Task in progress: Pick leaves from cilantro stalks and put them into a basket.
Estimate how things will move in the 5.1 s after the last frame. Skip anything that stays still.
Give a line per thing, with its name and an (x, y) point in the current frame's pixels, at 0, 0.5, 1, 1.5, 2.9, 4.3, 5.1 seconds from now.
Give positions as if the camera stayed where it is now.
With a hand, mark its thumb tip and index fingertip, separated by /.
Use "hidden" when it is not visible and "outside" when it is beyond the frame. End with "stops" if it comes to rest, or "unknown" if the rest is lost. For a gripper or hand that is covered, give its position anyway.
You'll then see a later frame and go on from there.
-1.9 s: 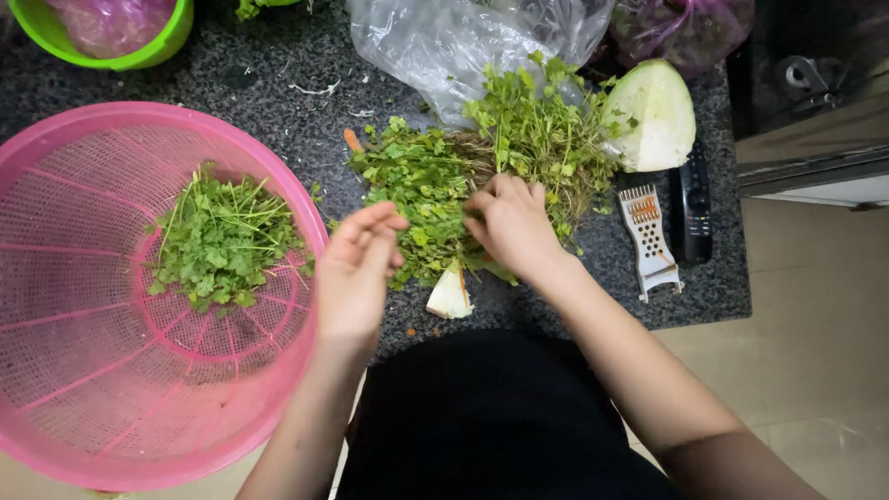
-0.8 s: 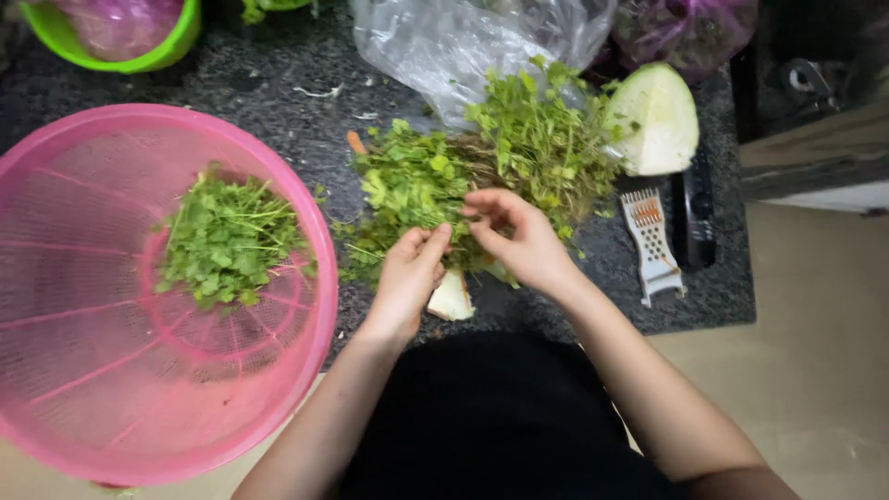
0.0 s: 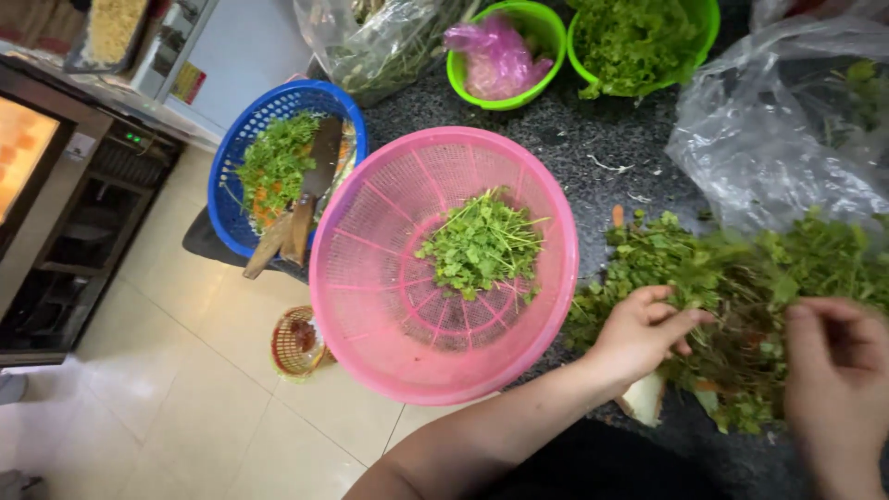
cilantro sprig: (722, 285) (746, 350) (757, 357) (744, 355) hidden hidden hidden
cilantro sprig: hidden hidden hidden hidden (721, 365) (724, 348) (736, 340)
left hand: (696, 311)/(681, 291) (717, 368)/(704, 340) (741, 352)/(741, 353) (738, 364)/(735, 365) (708, 394)/(719, 372) (711, 368)/(709, 363) (711, 365)/(705, 353)
right hand: (800, 313)/(803, 320) (819, 392)/(823, 387) (776, 393)/(785, 386) (756, 384)/(748, 378) (735, 390)/(742, 386) (736, 385)/(723, 374) (736, 381)/(728, 369)

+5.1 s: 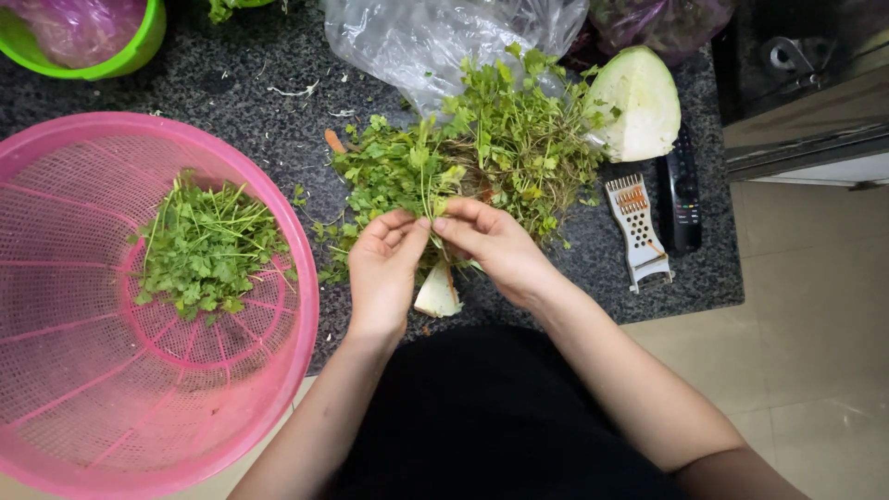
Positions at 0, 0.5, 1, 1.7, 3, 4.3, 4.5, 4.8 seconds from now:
cilantro sprig: (424, 187) (418, 185) (421, 209) (413, 217) (407, 197) hidden hidden hidden
left hand: (421, 224)/(415, 215) (418, 227)/(424, 223) (417, 223)/(423, 227) (406, 222)/(407, 212) (423, 217)/(431, 204) (306, 230)/(290, 198) (353, 231)/(353, 204) (417, 230)/(420, 212)
right hand: (443, 223)/(436, 216) (436, 222)/(419, 223) (434, 223)/(425, 229) (432, 223)/(423, 231) (439, 228)/(435, 244) (460, 195)/(461, 191) (461, 199)/(462, 196) (455, 203)/(462, 197)

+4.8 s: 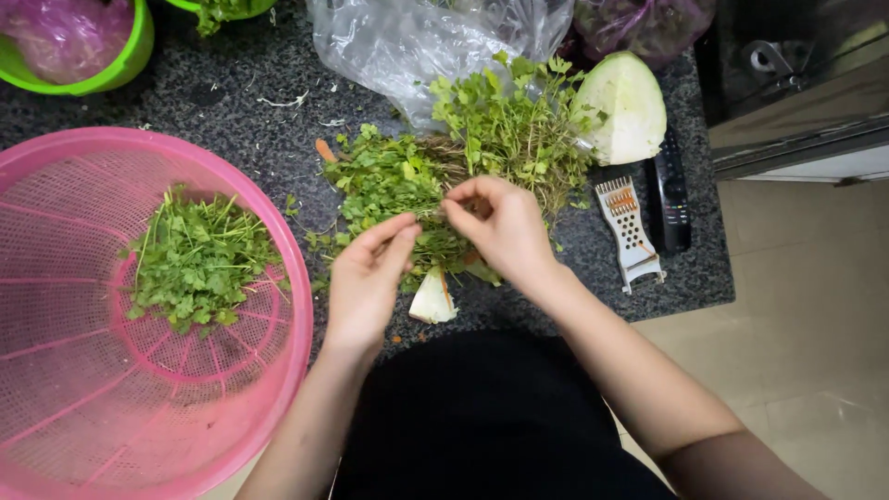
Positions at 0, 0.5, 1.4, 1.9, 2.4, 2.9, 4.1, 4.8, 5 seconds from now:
cilantro sprig: (428, 214) (420, 222) (404, 220) (406, 215) (408, 218) (414, 220) (412, 217) (413, 232) (291, 222)
left hand: (410, 235)/(412, 217) (411, 224)/(414, 222) (398, 218)/(400, 230) (403, 228)/(406, 215) (403, 220)/(409, 214) (408, 230)/(406, 216) (403, 224)/(410, 221) (412, 243)/(412, 239) (313, 236)/(315, 232)
right hand: (447, 208)/(453, 202) (432, 229)/(432, 225) (427, 225)/(422, 234) (427, 224)/(424, 233) (425, 230)/(422, 235) (426, 230)/(421, 235) (428, 228)/(420, 237) (453, 218)/(443, 231) (514, 169)/(507, 165)

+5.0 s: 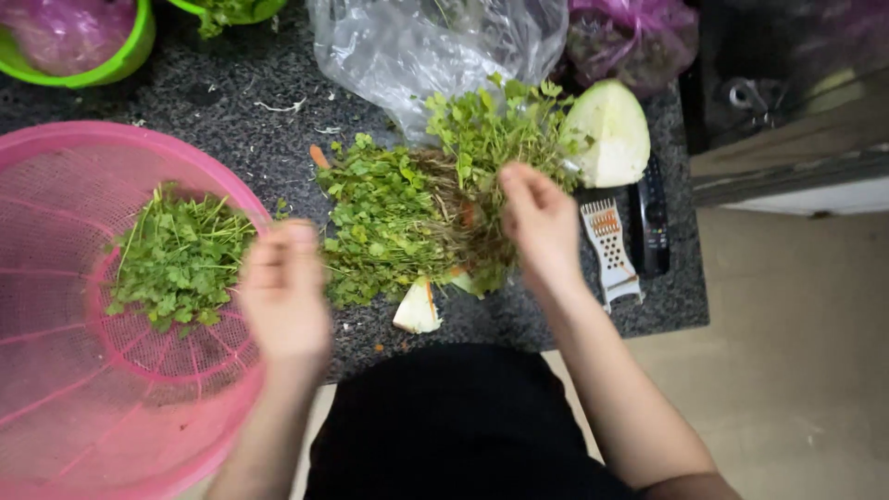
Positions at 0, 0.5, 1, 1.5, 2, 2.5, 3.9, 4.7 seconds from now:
cilantro sprig: hidden hidden hidden (412, 251) (439, 273) (428, 242) (425, 263) (427, 261)
left hand: (304, 234)/(307, 231) (210, 291)/(186, 282) (245, 328)/(240, 299) (330, 314)/(338, 289) (422, 293)/(435, 275) (433, 268)/(446, 261) (412, 257)/(420, 255) (421, 268)/(422, 248)
right hand: (504, 180)/(496, 176) (473, 226)/(476, 199) (416, 232)/(420, 220) (430, 246)/(440, 236) (452, 262)/(461, 235) (446, 267)/(450, 246) (439, 272)/(437, 272) (439, 277)/(446, 276)

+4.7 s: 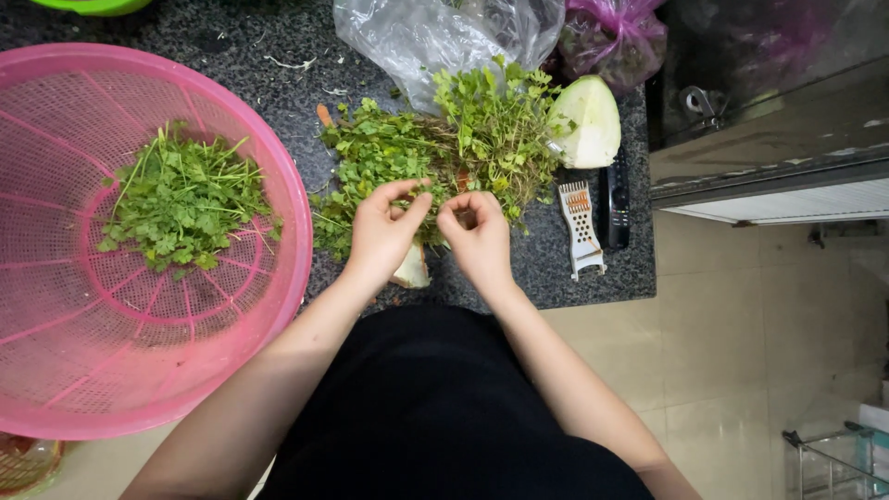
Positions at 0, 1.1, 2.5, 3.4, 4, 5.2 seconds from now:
cilantro sprig: (432, 196) (431, 206) (273, 169) hidden hidden hidden
cilantro sprig: hidden hidden hidden (442, 199) (264, 186) hidden
left hand: (427, 201)/(427, 185) (428, 203)/(422, 205) (274, 160)/(287, 171) (430, 201)/(428, 198) (293, 168)/(287, 153) (445, 228)/(450, 182)
right hand: (442, 211)/(448, 212) (437, 213)/(442, 209) (465, 187)/(464, 190) (454, 206)/(448, 206) (523, 151)/(532, 147) (474, 211)/(468, 215)

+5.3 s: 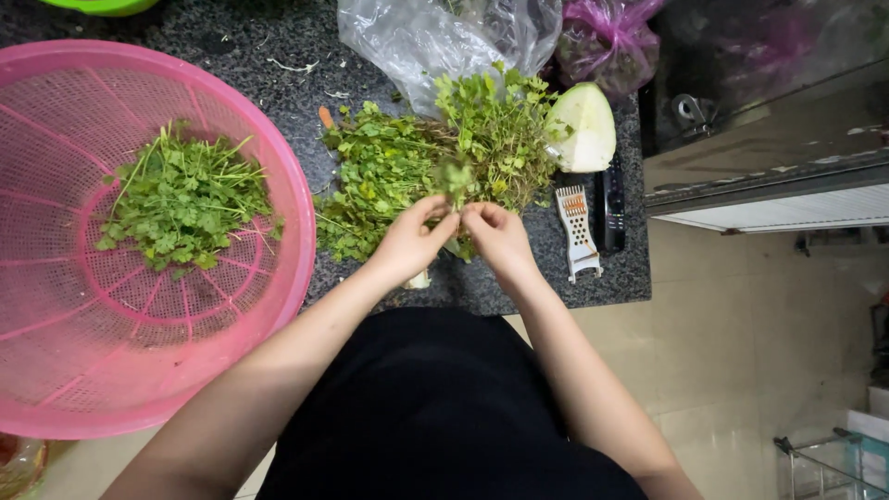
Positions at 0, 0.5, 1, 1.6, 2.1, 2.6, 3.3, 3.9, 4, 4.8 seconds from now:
cilantro sprig: (456, 187) (450, 189) (448, 190) (475, 192) (463, 197) (453, 205) hidden hidden hidden hidden
cilantro sprig: hidden hidden hidden hidden hidden hidden hidden (401, 198) (402, 201) (422, 189)
left hand: (453, 223)/(450, 193) (444, 201)/(454, 201) (443, 200)/(447, 200) (404, 190)/(401, 197) (455, 203)/(462, 195) (448, 202)/(452, 198) (242, 130)/(240, 136) (355, 180)/(356, 154) (368, 187)/(368, 163) (414, 196)/(415, 184)
right hand: (465, 214)/(459, 221) (486, 206)/(483, 204) (477, 209)/(474, 211) (489, 198)/(491, 215) (473, 202)/(457, 207) (459, 212)/(453, 219) (494, 169)/(495, 161) (403, 195)/(417, 191) (405, 201)/(413, 197) (433, 193)/(431, 189)

